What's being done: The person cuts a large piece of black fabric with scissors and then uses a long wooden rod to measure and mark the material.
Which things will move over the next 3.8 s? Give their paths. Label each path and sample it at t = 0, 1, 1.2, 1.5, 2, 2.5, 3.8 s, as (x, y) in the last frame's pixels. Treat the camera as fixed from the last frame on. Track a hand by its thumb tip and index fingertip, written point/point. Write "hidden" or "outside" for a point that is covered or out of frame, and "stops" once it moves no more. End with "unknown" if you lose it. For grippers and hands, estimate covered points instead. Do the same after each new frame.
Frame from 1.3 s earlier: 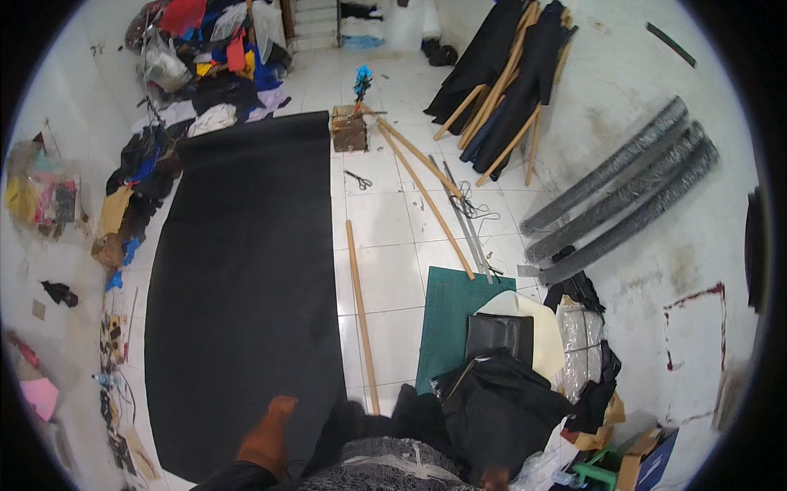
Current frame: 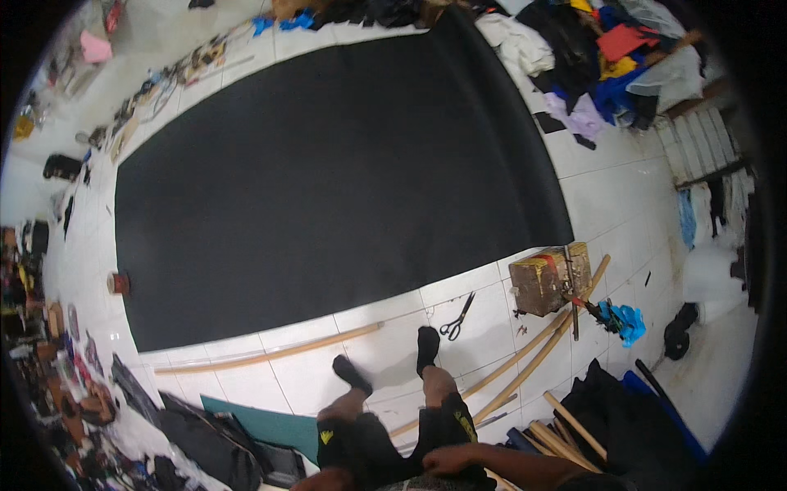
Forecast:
long brown cardboard tube: (264, 357) (264, 357) (264, 357) (264, 357) (281, 344) (282, 294) (374, 186)
large black fabric sheet: (326, 184) (358, 213) (357, 209) (298, 197) stops
left hand: (353, 457)/(349, 452) (343, 310)/(342, 301) (343, 310)/(342, 301) (317, 313)/(306, 314) (302, 327)/(300, 335) (298, 300)/(280, 305) (299, 300)/(281, 305)
right hand: (428, 477)/(428, 473) (414, 288)/(410, 284) (413, 288)/(410, 283) (416, 290)/(414, 282) (381, 308)/(378, 292) (372, 283)/(366, 271) (434, 246)/(437, 239)

